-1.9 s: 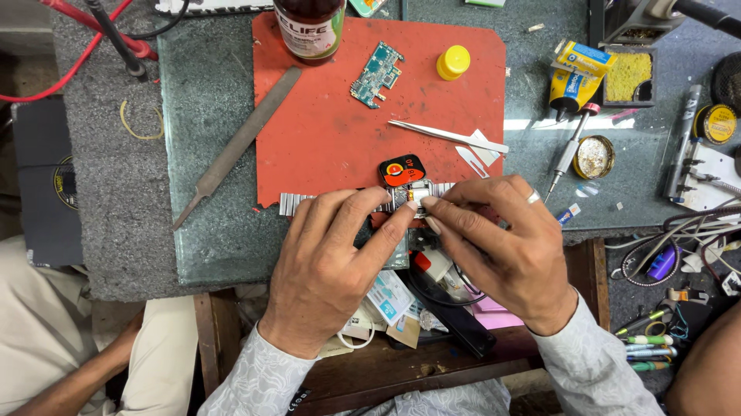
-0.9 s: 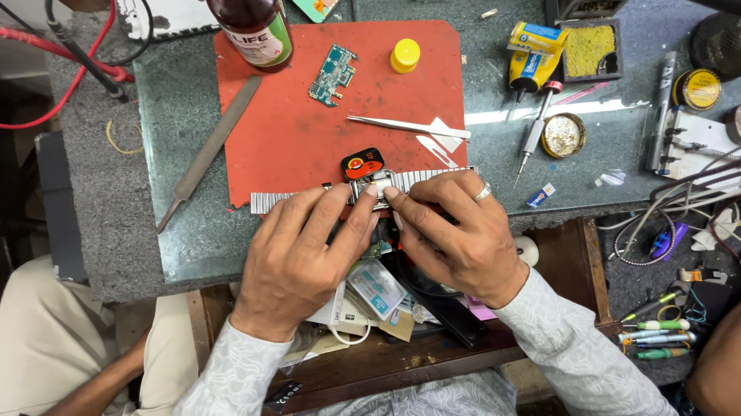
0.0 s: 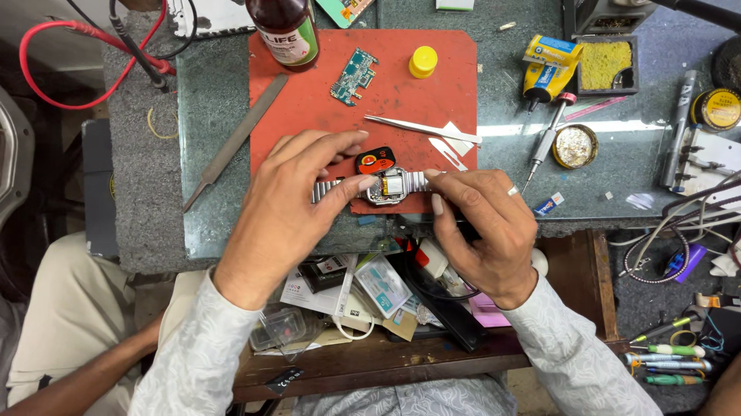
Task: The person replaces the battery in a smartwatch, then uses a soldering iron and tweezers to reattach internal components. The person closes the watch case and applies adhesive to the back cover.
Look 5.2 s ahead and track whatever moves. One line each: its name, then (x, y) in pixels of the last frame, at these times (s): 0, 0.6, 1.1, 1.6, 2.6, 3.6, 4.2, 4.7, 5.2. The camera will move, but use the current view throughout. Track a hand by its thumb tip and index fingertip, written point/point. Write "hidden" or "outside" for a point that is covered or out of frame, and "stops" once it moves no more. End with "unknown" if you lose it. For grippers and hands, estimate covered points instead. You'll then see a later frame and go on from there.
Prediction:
smartwatch with metal band: (387, 186) (387, 180) (385, 181) (382, 181) (387, 186) (390, 179) (392, 164) stops
yellow and blue adhesive tube: (548, 69) (548, 69) (548, 69) (548, 69) (548, 69) (548, 69) (548, 69) (541, 61) (448, 276)
left hand: (370, 182)/(362, 134) (363, 180)/(374, 153) (371, 196)/(395, 163) (380, 210)/(384, 155) (306, 207)/(281, 180) (327, 99)/(316, 81) (383, 47)/(390, 32) (333, 114)/(332, 89) (396, 266)/(394, 232)
right hand: (439, 195)/(433, 177) (439, 188)/(436, 171) (402, 204)/(398, 152) (397, 213)/(399, 158) (441, 193)/(455, 167) (440, 218)/(461, 194) (406, 239)/(419, 234) (563, 58)/(573, 27) (459, 259)/(452, 223)

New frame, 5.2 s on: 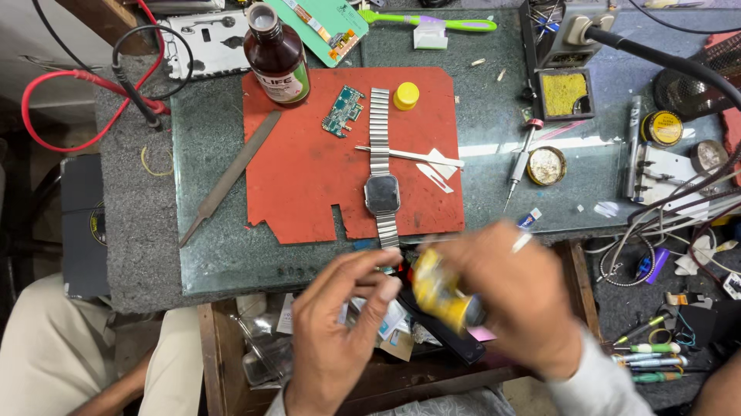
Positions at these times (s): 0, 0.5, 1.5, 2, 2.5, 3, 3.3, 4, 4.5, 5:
yellow and blue adhesive tube: (442, 294) (406, 346) (393, 330) (398, 330) (404, 331) (403, 319) (401, 318) (400, 307) (440, 274) (423, 298)
left hand: (396, 286)/(392, 255) (389, 323)/(385, 315) (377, 302)/(375, 303) (383, 311)/(373, 303) (386, 310)/(384, 309) (388, 309)/(387, 294) (390, 301)/(391, 297) (399, 324)/(398, 288) (394, 308)/(381, 277) (375, 301)/(372, 298)
right hand: (453, 277)/(446, 244) (412, 331)/(410, 315) (402, 307)/(400, 296) (404, 310)/(398, 294) (417, 306)/(405, 298) (411, 301)/(405, 291) (414, 304)/(410, 292) (412, 312)/(411, 279) (437, 290)/(442, 269) (420, 313)/(424, 290)

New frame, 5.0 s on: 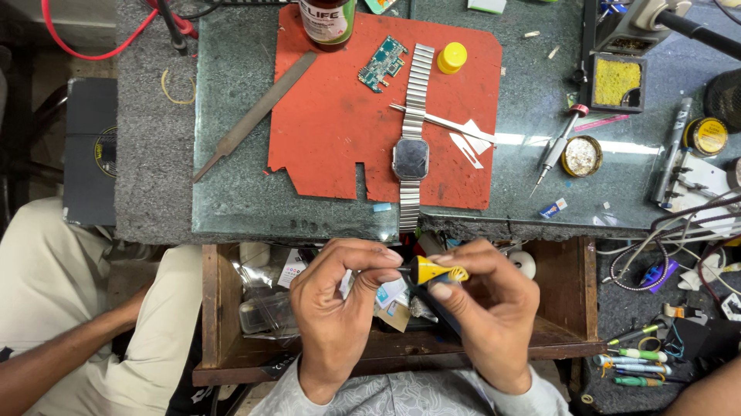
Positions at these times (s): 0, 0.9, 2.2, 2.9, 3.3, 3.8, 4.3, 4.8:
yellow and blue adhesive tube: (435, 272) (446, 287) (446, 270) (438, 265) (433, 262) (434, 265) (440, 272) (438, 273)
left hand: (391, 267)/(389, 264) (349, 249)/(358, 251) (412, 277)/(411, 248) (405, 273)/(405, 252) (401, 273)/(401, 253) (398, 277)/(405, 260) (395, 281)/(402, 270) (395, 280)/(399, 267)
right hand: (434, 285)/(441, 264) (454, 282)/(462, 281) (465, 273)/(451, 260) (453, 269)/(444, 259) (445, 270)/(441, 260) (437, 277)/(452, 265) (446, 276)/(456, 266) (443, 276)/(452, 268)

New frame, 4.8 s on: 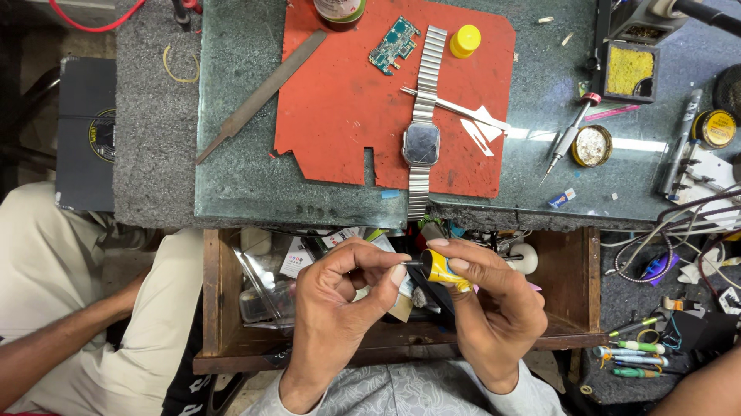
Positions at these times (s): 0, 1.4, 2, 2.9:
yellow and blue adhesive tube: (443, 269) (430, 264) (443, 254) (522, 193)
left hand: (400, 275)/(404, 263) (399, 275)/(399, 267) (370, 269)/(381, 265) (365, 185)/(350, 133)
right hand: (448, 271)/(458, 264) (430, 270)/(441, 258) (446, 261)/(451, 251) (523, 206)/(531, 185)

